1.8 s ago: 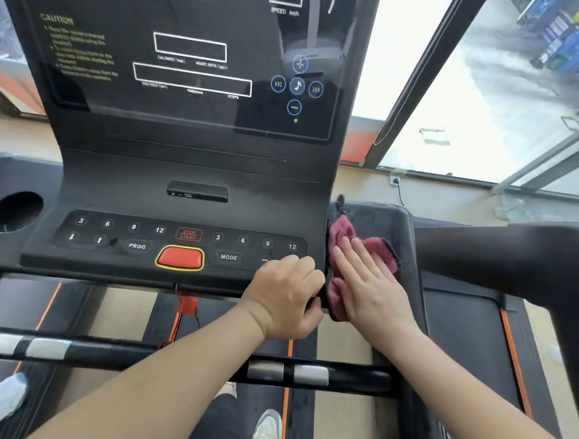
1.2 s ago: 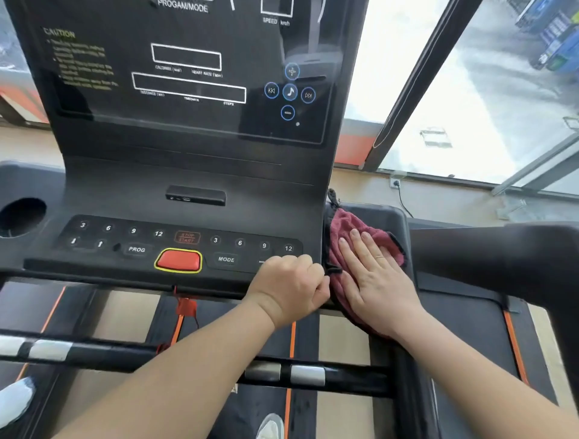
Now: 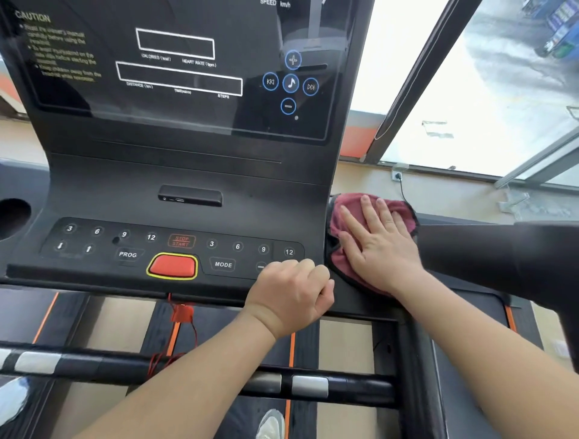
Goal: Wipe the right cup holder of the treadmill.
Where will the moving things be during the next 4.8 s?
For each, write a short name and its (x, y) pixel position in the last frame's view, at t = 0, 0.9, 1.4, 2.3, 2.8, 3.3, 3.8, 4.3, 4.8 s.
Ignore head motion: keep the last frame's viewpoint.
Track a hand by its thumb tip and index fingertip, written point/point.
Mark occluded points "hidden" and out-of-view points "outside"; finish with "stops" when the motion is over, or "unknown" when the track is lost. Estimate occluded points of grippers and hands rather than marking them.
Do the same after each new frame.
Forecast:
maroon and gray cleaning cloth: (371, 235) (369, 237) (368, 225) (371, 253) (379, 259) (376, 242) (369, 237) (404, 318) (404, 310)
left hand: (325, 275)/(309, 284) (323, 268)/(304, 222) (311, 260)/(303, 220) (312, 258)/(303, 221) (312, 259)/(303, 221) (311, 259)/(303, 221) (310, 259)/(302, 222) (339, 346)/(337, 343) (334, 366)/(327, 332)
right hand: (344, 233)/(343, 206) (337, 234)/(337, 207) (334, 218)/(339, 193) (343, 260)/(340, 229) (350, 290)/(350, 258) (345, 264)/(347, 233) (336, 230)/(344, 202) (384, 362)/(387, 326) (392, 284)/(402, 255)

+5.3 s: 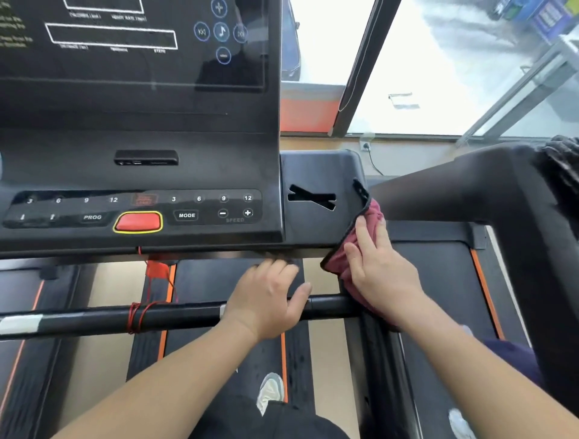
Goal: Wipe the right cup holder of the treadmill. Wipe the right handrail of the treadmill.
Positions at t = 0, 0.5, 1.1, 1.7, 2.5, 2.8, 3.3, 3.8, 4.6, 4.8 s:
maroon and gray cleaning cloth: (360, 246) (357, 234) (349, 215) (354, 238) (334, 306) (321, 300) (297, 307) (331, 261) (380, 262) (381, 297)
left hand: (304, 285)/(287, 286) (301, 222)/(289, 227) (302, 225)/(290, 227) (293, 244)/(292, 246) (253, 296)/(261, 288) (221, 301)/(231, 291) (273, 357)/(263, 310) (343, 228)/(325, 249) (394, 284)/(389, 248) (378, 311)/(398, 296)
right hand: (350, 245)/(351, 225) (349, 232)/(363, 204) (348, 201)/(365, 176) (345, 238)/(360, 206) (302, 315)/(292, 302) (282, 302)/(291, 307) (297, 300)/(292, 328) (403, 348)/(404, 335) (366, 395)/(402, 387) (365, 393)/(401, 384)

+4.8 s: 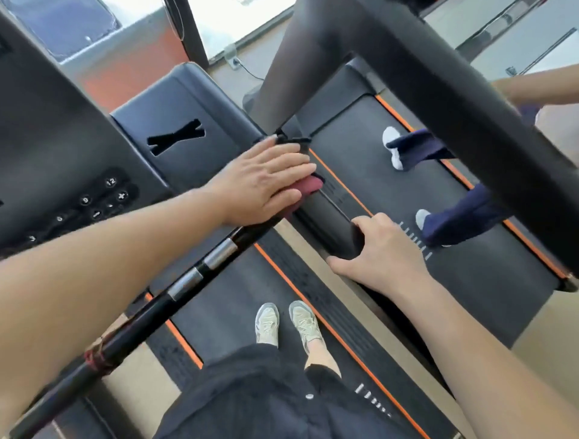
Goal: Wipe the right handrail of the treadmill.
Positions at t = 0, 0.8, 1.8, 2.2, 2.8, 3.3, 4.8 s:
maroon and gray cleaning cloth: (294, 179) (328, 219) (350, 234) (362, 246) (346, 236) (351, 240) (524, 414)
left hand: (297, 192)/(307, 168) (332, 228)/(343, 212) (370, 238)/(358, 232) (384, 255)/(378, 240) (353, 249)/(359, 227) (358, 237)/(362, 220) (535, 435)/(530, 404)
right hand: (326, 259)/(351, 233) (353, 291)/(378, 255) (425, 365)/(453, 323) (405, 340)/(434, 300) (387, 322)/(417, 296) (408, 338)/(425, 293) outside/(555, 377)

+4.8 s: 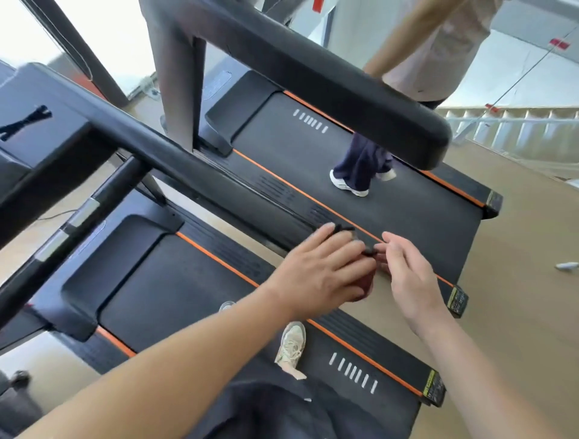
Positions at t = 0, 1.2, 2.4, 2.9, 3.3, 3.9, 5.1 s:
maroon and gray cleaning cloth: (355, 264) (291, 228) (221, 202) (297, 246) (346, 282) (243, 278) (217, 209)
left hand: (361, 275)/(361, 256) (293, 214)/(291, 211) (172, 219)/(182, 212) (240, 244)/(247, 244) (301, 284)/(307, 280) (229, 258)/(245, 266) (221, 211)/(223, 199)
right hand: (392, 242)/(382, 233) (380, 229)/(370, 216) (194, 164)/(217, 162) (274, 227)/(290, 206) (348, 259)/(351, 248) (247, 223)/(241, 228) (281, 194)/(291, 209)

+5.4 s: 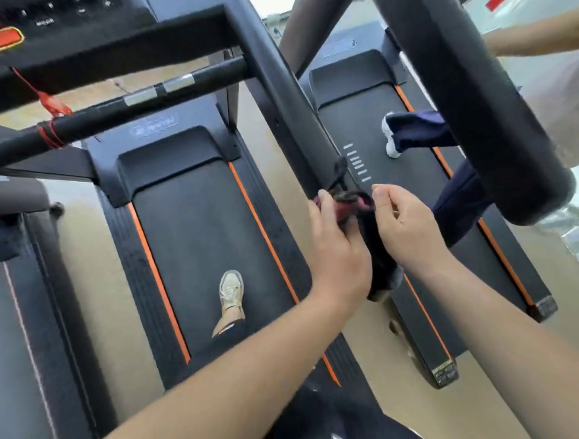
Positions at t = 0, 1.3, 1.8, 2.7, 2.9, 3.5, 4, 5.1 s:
maroon and gray cleaning cloth: (346, 205) (50, 237) outside outside outside outside outside outside
left hand: (343, 215)/(325, 191) (61, 272)/(63, 240) outside outside outside outside outside outside
right hand: (378, 192)/(369, 203) (24, 228)/(48, 248) outside/(6, 250) outside outside outside outside outside

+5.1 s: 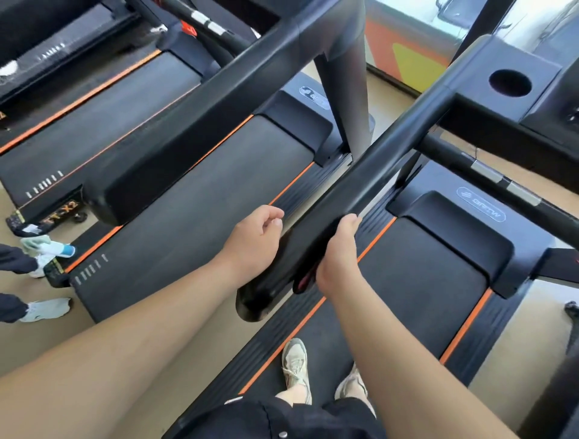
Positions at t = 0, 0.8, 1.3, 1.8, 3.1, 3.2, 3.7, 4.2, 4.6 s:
maroon and gray cleaning cloth: (309, 276) (380, 186) (413, 158) (506, 203) (569, 54) outside (541, 132) (510, 107) (521, 80)
left hand: (275, 220)/(284, 212) (350, 175)/(348, 167) (369, 168)/(366, 156) (500, 191)/(508, 166) (570, 35)/(565, 45) outside (520, 128)/(542, 116) (508, 133)/(527, 116) (510, 86)/(521, 72)
right hand: (350, 219)/(348, 213) (385, 165)/(405, 162) (403, 167)/(415, 146) (529, 161)/(500, 177) outside outside outside (571, 134)/(558, 140) (571, 98)/(560, 106)

